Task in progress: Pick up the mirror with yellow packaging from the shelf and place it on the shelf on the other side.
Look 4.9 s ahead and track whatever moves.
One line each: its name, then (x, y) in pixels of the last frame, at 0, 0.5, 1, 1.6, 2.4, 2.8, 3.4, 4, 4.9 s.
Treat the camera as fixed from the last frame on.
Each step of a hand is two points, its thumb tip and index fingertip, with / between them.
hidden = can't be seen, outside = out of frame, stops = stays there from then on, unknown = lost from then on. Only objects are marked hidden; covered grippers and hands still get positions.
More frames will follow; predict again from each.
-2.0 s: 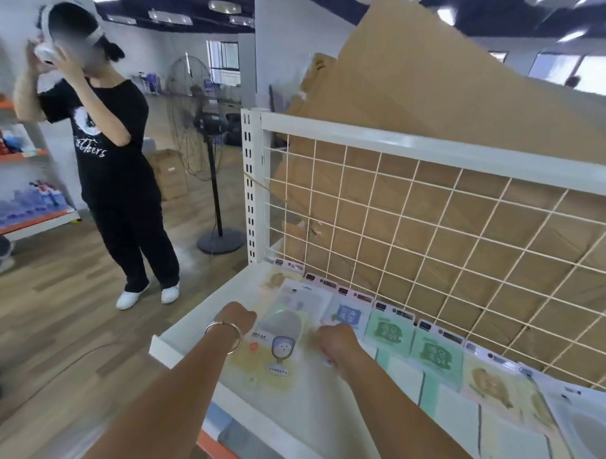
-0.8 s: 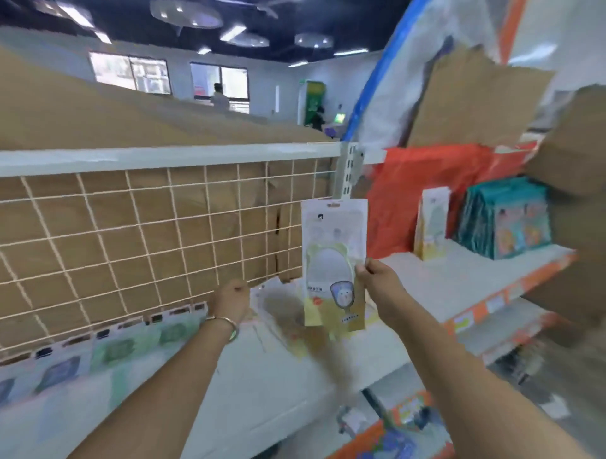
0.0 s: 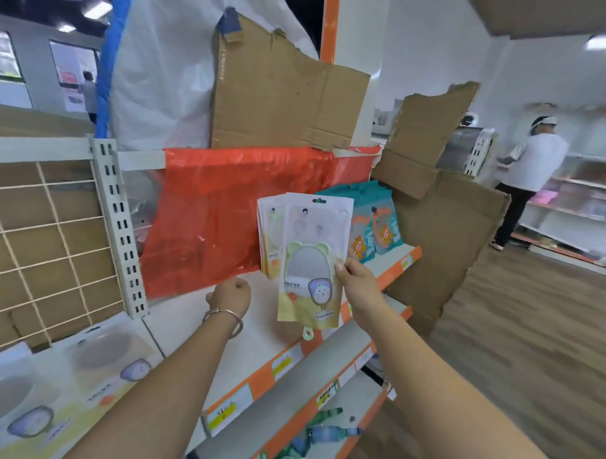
green mirror in yellow packaging: (313, 260) (301, 231) (291, 221) (290, 232) (283, 236) (278, 238) (281, 236) (283, 232) (291, 227)
left hand: (238, 283)/(245, 283) (252, 254)/(258, 253) (287, 248)/(285, 244) (279, 259)/(280, 260) (273, 265)/(274, 268) (266, 276)/(267, 271) (273, 258)/(258, 253) (273, 236)/(255, 240) (270, 226)/(246, 231)
right hand: (337, 263)/(337, 278) (316, 232)/(315, 238) (304, 224)/(301, 232) (300, 235)/(299, 237) (295, 247)/(293, 246) (289, 255)/(286, 246) (288, 253)/(281, 248) (289, 249)/(284, 233) (296, 240)/(299, 219)

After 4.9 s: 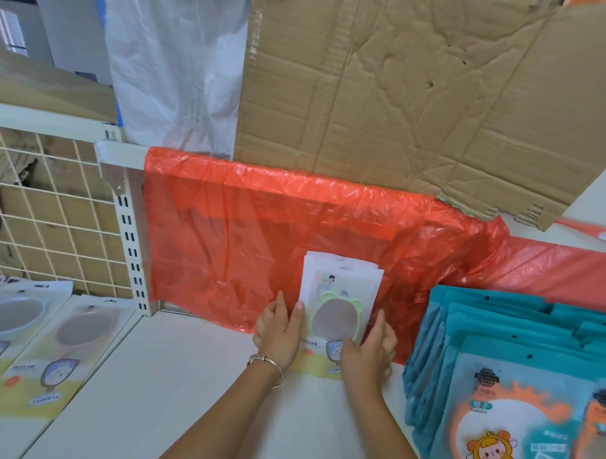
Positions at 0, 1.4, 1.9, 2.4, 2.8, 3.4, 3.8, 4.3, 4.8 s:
green mirror in yellow packaging: (338, 320) (272, 314) stops
blue mirror in yellow packaging: (17, 326) outside outside outside outside outside outside (61, 310) (232, 339)
pink mirror in yellow packaging: (72, 352) (31, 355) (49, 353) (58, 353) (48, 354) (29, 372) (37, 359) (174, 382) (333, 413)
left hand: (300, 300)/(281, 287) outside outside outside outside outside outside (104, 297)/(66, 307) (241, 318)/(209, 332)
right hand: (348, 343)/(381, 311) (71, 346)/(91, 349) (61, 342)/(113, 337) (64, 343)/(114, 341) (85, 334)/(105, 348) (70, 345)/(90, 353) (104, 335)/(88, 352) (227, 372)/(223, 367) (388, 396)/(381, 436)

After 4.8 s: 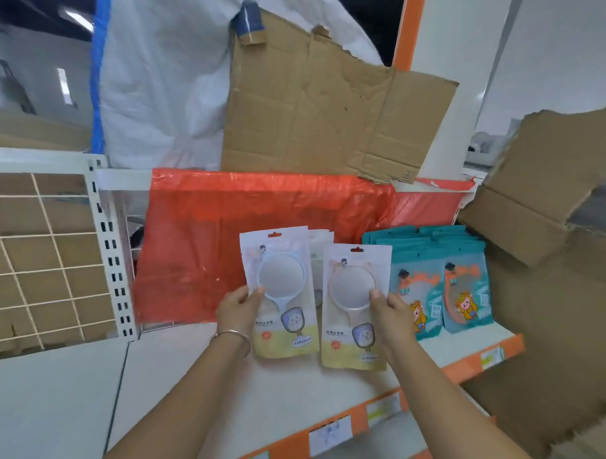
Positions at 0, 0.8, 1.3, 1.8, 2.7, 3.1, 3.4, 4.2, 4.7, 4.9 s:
blue mirror in yellow packaging: (280, 292) (298, 280) (297, 271) (291, 273) hidden hidden hidden hidden hidden hidden
pink mirror in yellow packaging: (355, 306) (329, 294) (316, 297) (305, 296) (298, 293) (299, 294) (298, 296) (296, 294) (298, 287) (298, 287)
left hand: (263, 288)/(248, 303) (291, 279)/(289, 295) (298, 273)/(301, 285) (292, 285)/(293, 280) (292, 277)/(281, 271) (324, 292)/(285, 271) (314, 304)/(275, 278) (309, 303)/(263, 291) (286, 331)/(250, 324) (247, 347)/(211, 343)
right hand: (374, 290)/(379, 308) (351, 273)/(352, 279) (341, 272)/(336, 271) (330, 273)/(326, 270) (319, 267)/(326, 264) (311, 264)/(331, 257) (305, 295)/(325, 273) (310, 296)/(331, 280) (318, 333)/(313, 328) (280, 345)/(273, 343)

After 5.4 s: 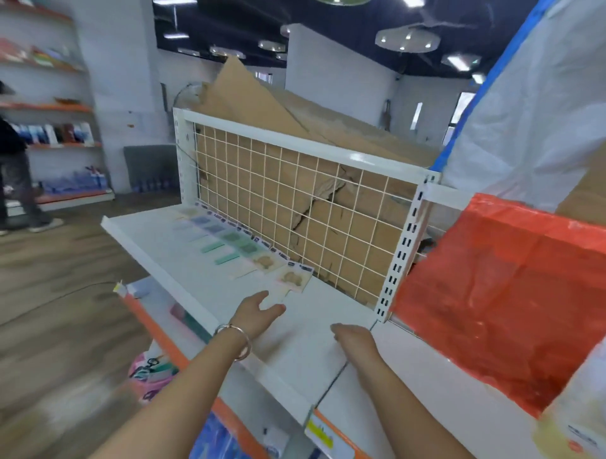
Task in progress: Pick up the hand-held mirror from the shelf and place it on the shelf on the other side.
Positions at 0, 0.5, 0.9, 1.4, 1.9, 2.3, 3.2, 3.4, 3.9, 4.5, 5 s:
cream hand-held mirror: (293, 279) (293, 279) (293, 279) (290, 276) (292, 280) (293, 276) (293, 271) (295, 277) (301, 278) (308, 289) (311, 298)
cream hand-held mirror: (264, 262) (264, 262) (264, 262) (264, 262) (264, 262) (263, 262) (249, 271) (249, 285) (253, 284) (259, 285) (239, 279)
left hand: (283, 302)/(267, 288) (235, 284)/(233, 276) (223, 283)/(228, 274) (238, 276)/(233, 274) (239, 273)/(241, 267) (235, 267)/(241, 257) (259, 221)/(255, 226) (263, 234)/(263, 238) (257, 254)/(257, 247) (264, 252)/(258, 258) (245, 248)/(235, 248)
right hand: (331, 327)/(329, 340) (285, 303)/(285, 307) (294, 298)/(281, 291) (271, 303)/(271, 288) (278, 297)/(300, 281) (292, 280)/(298, 278) (300, 246)/(298, 252) (299, 259)/(297, 265) (309, 270)/(306, 273) (322, 272)/(320, 270) (326, 280)/(324, 282)

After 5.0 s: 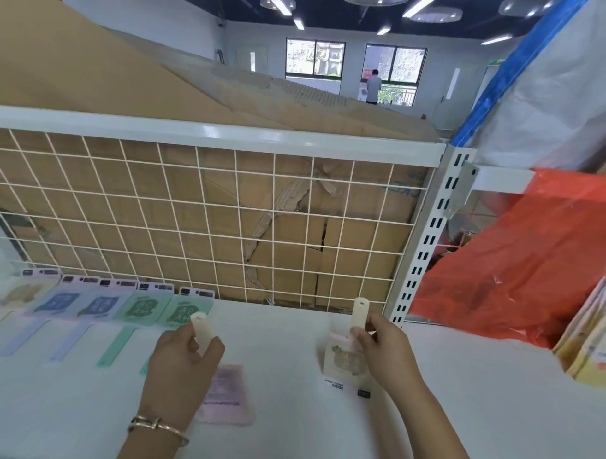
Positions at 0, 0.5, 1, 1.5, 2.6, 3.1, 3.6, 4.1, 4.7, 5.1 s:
cream hand-held mirror: (349, 362) (383, 351) (491, 337) (455, 317) (448, 308) (454, 273) (448, 308) (438, 312) hidden hidden
cream hand-held mirror: (223, 391) (251, 360) (403, 354) (449, 359) (439, 349) (440, 327) (433, 317) (425, 318) (428, 311) (431, 315)
left hand: (214, 340)/(202, 355) (238, 317)/(239, 328) (406, 316)/(415, 322) (447, 319)/(462, 323) (444, 310)/(451, 310) (456, 290)/(465, 289) (425, 307)/(429, 295) (426, 330)/(424, 309) (412, 328)/(409, 311) (327, 357)/(317, 335)
right hand: (356, 326)/(356, 332) (400, 318)/(401, 316) (498, 305)/(494, 297) (447, 290)/(446, 284) (458, 286)/(451, 272) (466, 314)/(465, 306) (457, 303)/(450, 297) (454, 302)/(449, 295) (438, 326)/(427, 318) (361, 349)/(344, 337)

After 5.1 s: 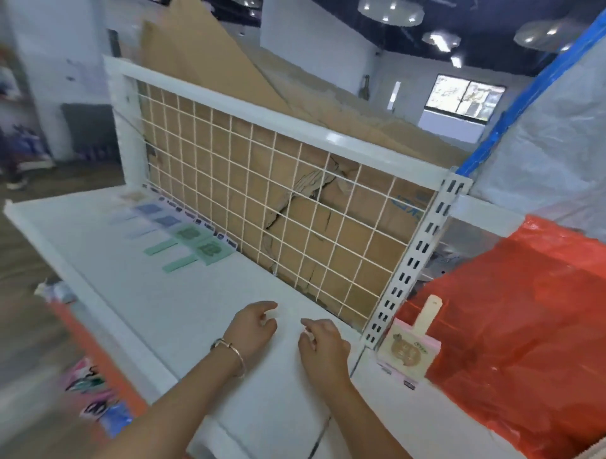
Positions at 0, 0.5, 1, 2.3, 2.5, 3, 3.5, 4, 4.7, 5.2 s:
green hand-held mirror: (210, 249) (210, 249) (210, 249) (231, 278) (210, 304) (217, 300) (227, 289) (340, 369) (386, 386) (399, 353)
green hand-held mirror: (187, 234) (187, 234) (187, 234) (190, 237) (193, 239) (192, 250) (205, 274) (289, 320) (342, 341) (355, 348)
left hand: (272, 319)/(278, 302) (138, 277)/(152, 262) (129, 257)/(144, 249) (161, 237)/(175, 244) (171, 243)/(179, 248) (189, 267)/(201, 264) (222, 249)/(205, 242) (301, 281)/(288, 285) (361, 306)/(353, 309) (372, 316)/(366, 323)
right hand: (306, 332)/(300, 316) (187, 280)/(188, 267) (170, 262)/(169, 251) (196, 268)/(202, 261) (195, 267)/(206, 270) (213, 263)/(217, 263) (245, 259)/(238, 263) (372, 337)/(367, 328) (416, 348)/(404, 346) (423, 333)/(414, 334)

